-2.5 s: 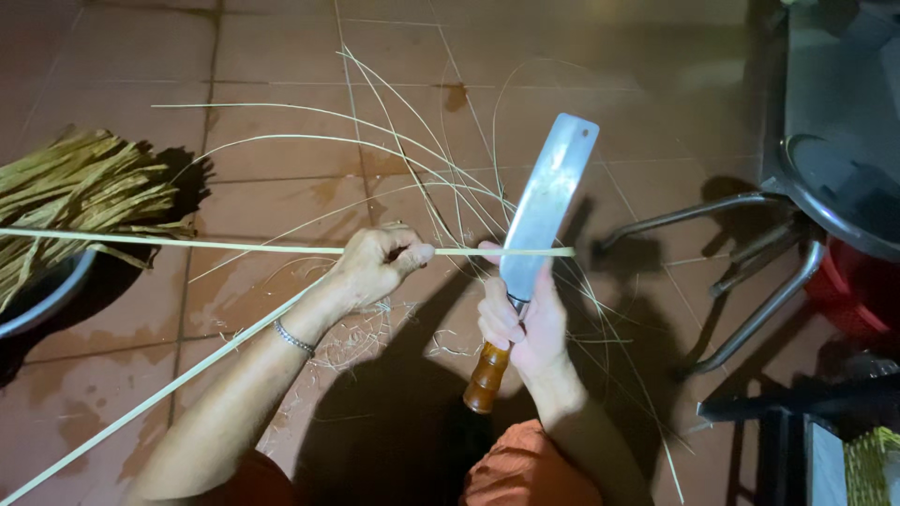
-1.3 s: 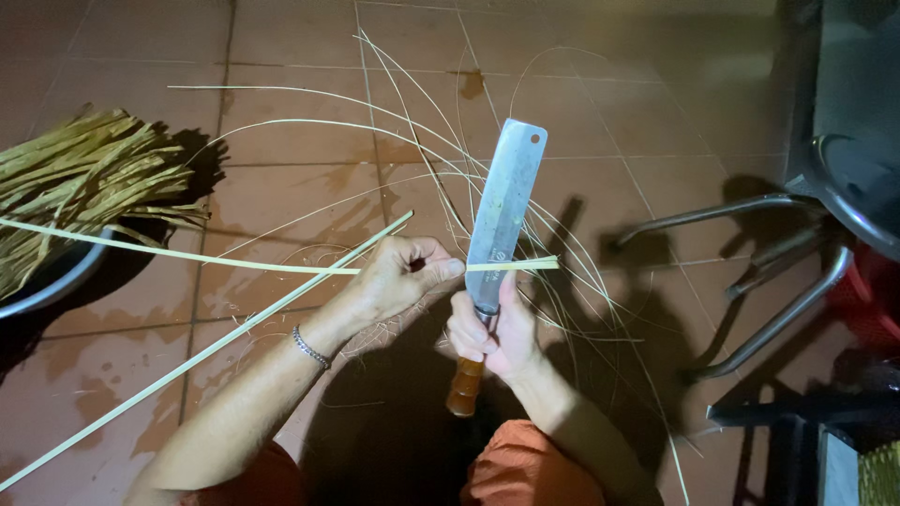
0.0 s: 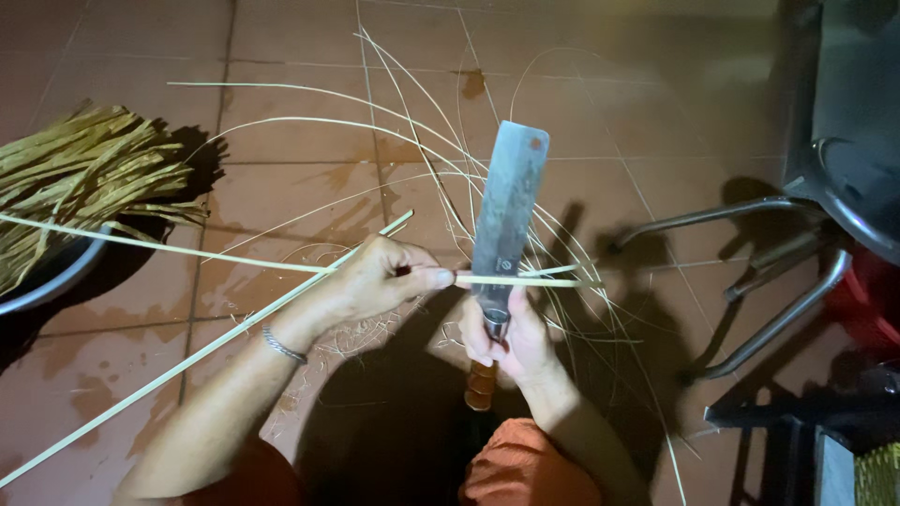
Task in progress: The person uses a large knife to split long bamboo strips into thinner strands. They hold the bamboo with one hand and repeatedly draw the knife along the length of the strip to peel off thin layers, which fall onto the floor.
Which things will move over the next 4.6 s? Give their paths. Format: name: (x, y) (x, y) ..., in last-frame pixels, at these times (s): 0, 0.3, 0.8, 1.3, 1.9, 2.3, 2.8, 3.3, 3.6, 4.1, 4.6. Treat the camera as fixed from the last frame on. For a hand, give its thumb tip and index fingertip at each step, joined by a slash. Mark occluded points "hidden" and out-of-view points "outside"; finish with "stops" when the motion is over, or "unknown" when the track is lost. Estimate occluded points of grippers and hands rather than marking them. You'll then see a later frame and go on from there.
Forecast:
large knife with wooden handle: (499, 256) (525, 256) (524, 252) (496, 249) (487, 213) (488, 245) (525, 248) (567, 255) (575, 239) (473, 257) (514, 244)
long bamboo strip: (429, 277) (423, 270) (430, 275) (464, 264) (453, 257) (439, 253) (425, 210) (406, 190) (428, 207) (466, 246) (440, 250)
left hand: (443, 277)/(439, 286) (431, 273)/(419, 285) (440, 275)/(436, 285) (461, 276)/(452, 243) (527, 262)/(514, 253) (479, 208)/(478, 218) (286, 64)/(303, 83) outside outside/(437, 3) (576, 165)/(552, 56) (423, 248)/(418, 246)
right hand: (531, 280)/(460, 276) (546, 287)/(465, 267) (544, 284)/(465, 270) (522, 268)/(464, 269) (502, 256)/(488, 292) (508, 241)/(485, 273) (543, 246)/(506, 250) (583, 253)/(554, 252) (596, 240)/(546, 224) (482, 241)/(471, 267) (534, 252)/(476, 239)

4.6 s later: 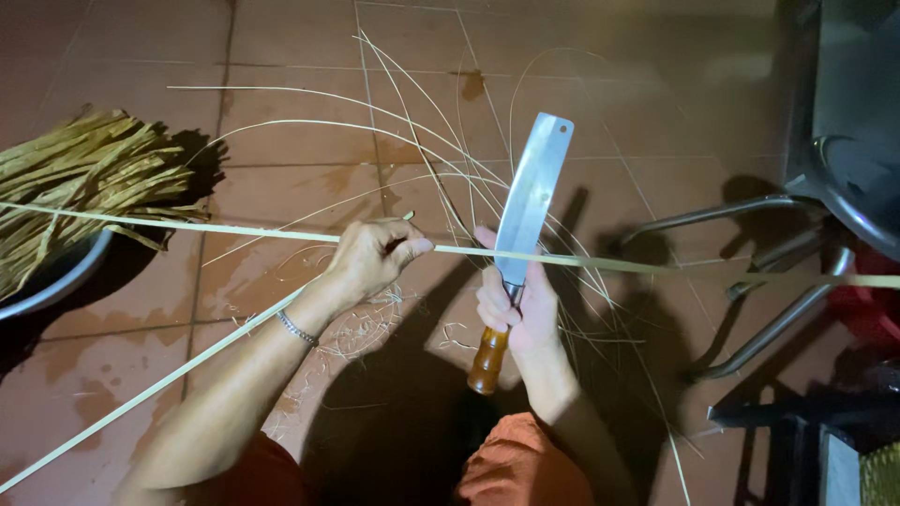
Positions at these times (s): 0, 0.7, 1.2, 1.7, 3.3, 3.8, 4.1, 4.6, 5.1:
large knife with wooden handle: (517, 242) (522, 251) (508, 252) (491, 256) (482, 244) (535, 253) (556, 244) (424, 292) (505, 215)
long bamboo strip: (443, 249) (452, 269) (455, 272) (456, 274) (428, 241) (376, 200) (366, 213) (483, 255) (441, 207)
left hand: (427, 247)/(421, 245) (434, 267)/(424, 263) (437, 272)/(428, 270) (445, 274)/(435, 275) (397, 140)/(401, 141) outside unknown
right hand: (539, 250)/(479, 238) (546, 271)/(475, 264) (531, 273)/(457, 271) (514, 276)/(451, 280) (504, 241)/(468, 254) (551, 249)/(517, 255) (574, 240)/(537, 239) (439, 249)/(418, 259) (524, 209)/(483, 210)

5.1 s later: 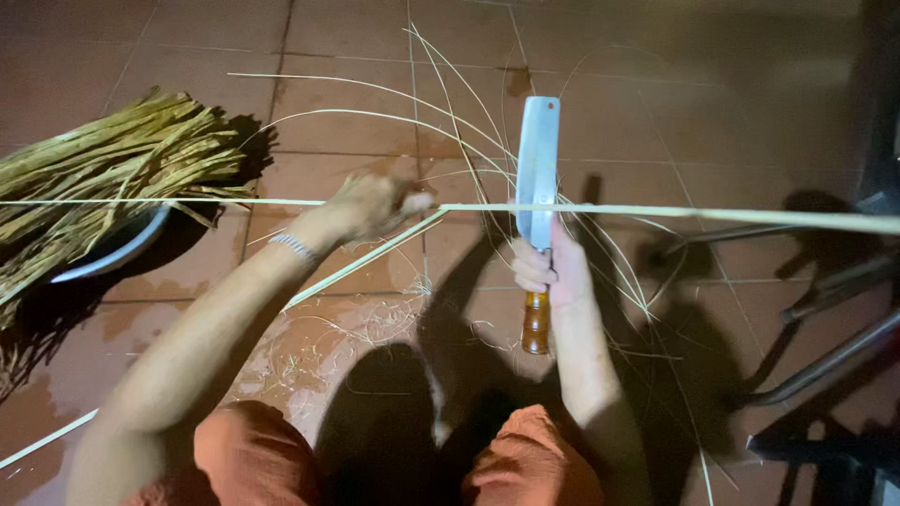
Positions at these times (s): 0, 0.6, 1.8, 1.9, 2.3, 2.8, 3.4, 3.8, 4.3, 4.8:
large knife with wooden handle: (536, 218) (578, 191) (482, 258) (482, 260) (470, 264) (462, 252) (480, 220) (485, 271) (500, 256) (546, 280)
long bamboo strip: (471, 207) (455, 228) (441, 277) (441, 279) (440, 284) (458, 259) (565, 225) (509, 240) (437, 262) (418, 261)
left hand: (435, 200)/(429, 187) (411, 237)/(408, 237) (411, 283)/(408, 287) (411, 284)/(407, 289) (416, 289)/(411, 296) (439, 264)/(421, 239) (546, 234)/(555, 234) (510, 203)/(512, 214) (380, 155)/(386, 175) (143, 93)/(171, 121)
right hand: (555, 212)/(513, 211) (604, 192)/(531, 194) (506, 270)/(448, 272) (507, 273)/(442, 272) (496, 277)/(435, 279) (484, 254)/(465, 293) (501, 254)/(487, 287) (499, 255)/(487, 286) (516, 254)/(483, 264) (531, 387)/(521, 383)

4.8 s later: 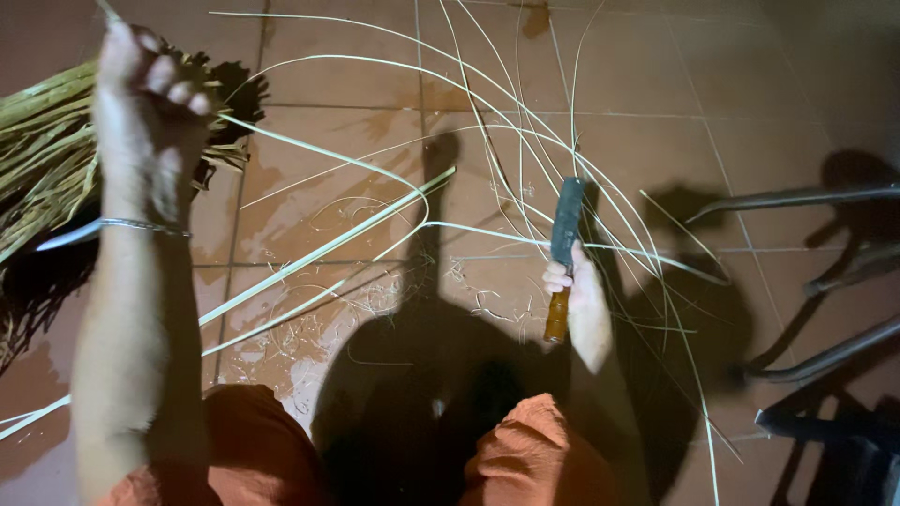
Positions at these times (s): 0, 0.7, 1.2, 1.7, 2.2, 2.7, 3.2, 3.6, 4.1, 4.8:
large knife with wooden handle: (564, 245) (511, 240) (439, 239) (431, 231) (389, 242) (424, 230) (506, 229) (537, 235) (385, 272) (365, 278)
long bamboo strip: (425, 224) (411, 259) (422, 229) (445, 127) (354, 175) (356, 232) (372, 233) (373, 250) (383, 256) (333, 210)
left hand: (110, 27)/(145, 62) outside/(222, 22) (345, 72)/(334, 53) (440, 147)/(429, 142) (361, 172)/(353, 179) (225, 172)/(231, 182) (49, 175)/(71, 191) (24, 165)/(57, 180) (101, 156)/(136, 158) (345, 232)/(340, 230)
right hand: (543, 357)/(532, 351) (529, 239)/(486, 244) (453, 227)/(419, 243) (434, 207)/(429, 238) (404, 231)/(387, 261) (444, 221)/(408, 230) (519, 225)/(492, 229) (554, 231)/(518, 227) (401, 261)/(368, 270) (374, 264)/(365, 289)

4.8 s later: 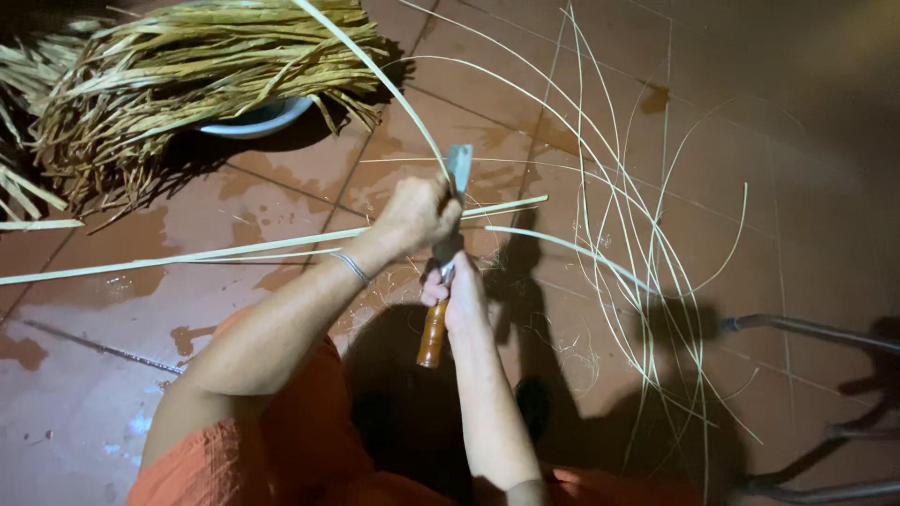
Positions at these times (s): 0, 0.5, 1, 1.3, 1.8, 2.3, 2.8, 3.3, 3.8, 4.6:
large knife with wooden handle: (447, 250) (490, 250) (528, 270) (509, 250) (449, 249) (476, 233) (467, 231) (468, 239) (461, 248) (474, 242)
long bamboo strip: (447, 180) (434, 222) (430, 226) (437, 226) (464, 235) (458, 228) (457, 218) (469, 236) (463, 244) (475, 241)
left hand: (453, 202)/(448, 199) (372, 143)/(374, 144) (292, 115)/(292, 117) (361, 129)/(361, 130) (423, 167)/(422, 156) (435, 243)/(431, 263) (405, 220)/(401, 217) (409, 236)/(411, 237) (426, 241)/(421, 249) (422, 243)/(413, 247)
right hand: (459, 240)/(443, 260) (506, 245)/(477, 241) (543, 269)/(519, 264) (526, 251)/(490, 246) (466, 241)/(447, 263) (497, 230)/(462, 227) (484, 229)/(443, 217) (491, 241)/(436, 228) (484, 248)/(428, 237) (492, 248)/(443, 243)

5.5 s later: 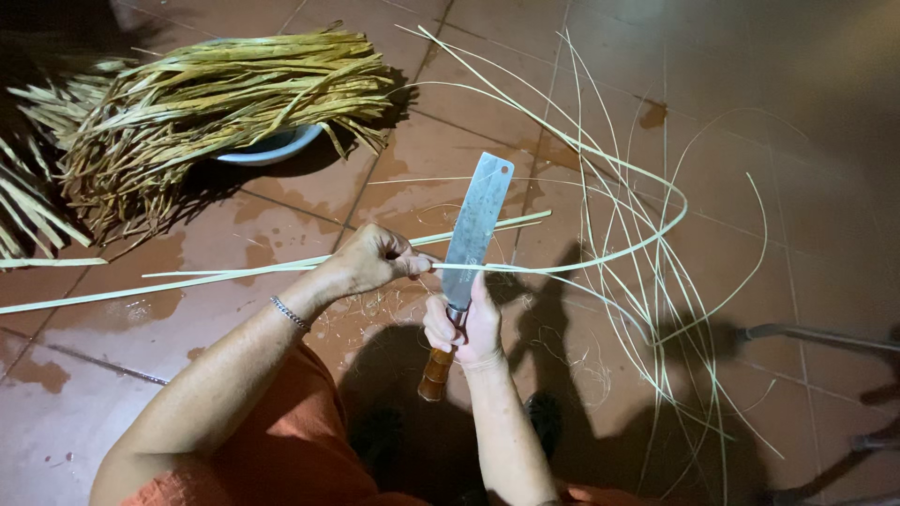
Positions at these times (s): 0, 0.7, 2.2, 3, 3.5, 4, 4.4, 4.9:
large knife with wooden handle: (461, 270) (473, 263) (480, 264) (461, 270) (470, 266) (459, 270) (465, 270) (469, 275)
long bamboo strip: (471, 267) (476, 259) (484, 261) (480, 269) (487, 264) stops
right hand: (486, 270)/(427, 263) (495, 265)/(441, 256) (507, 266)/(437, 254) (487, 272)/(440, 277) (491, 271)/(441, 263) (482, 275)/(434, 274) (492, 271)/(444, 265) (496, 270)/(434, 263)

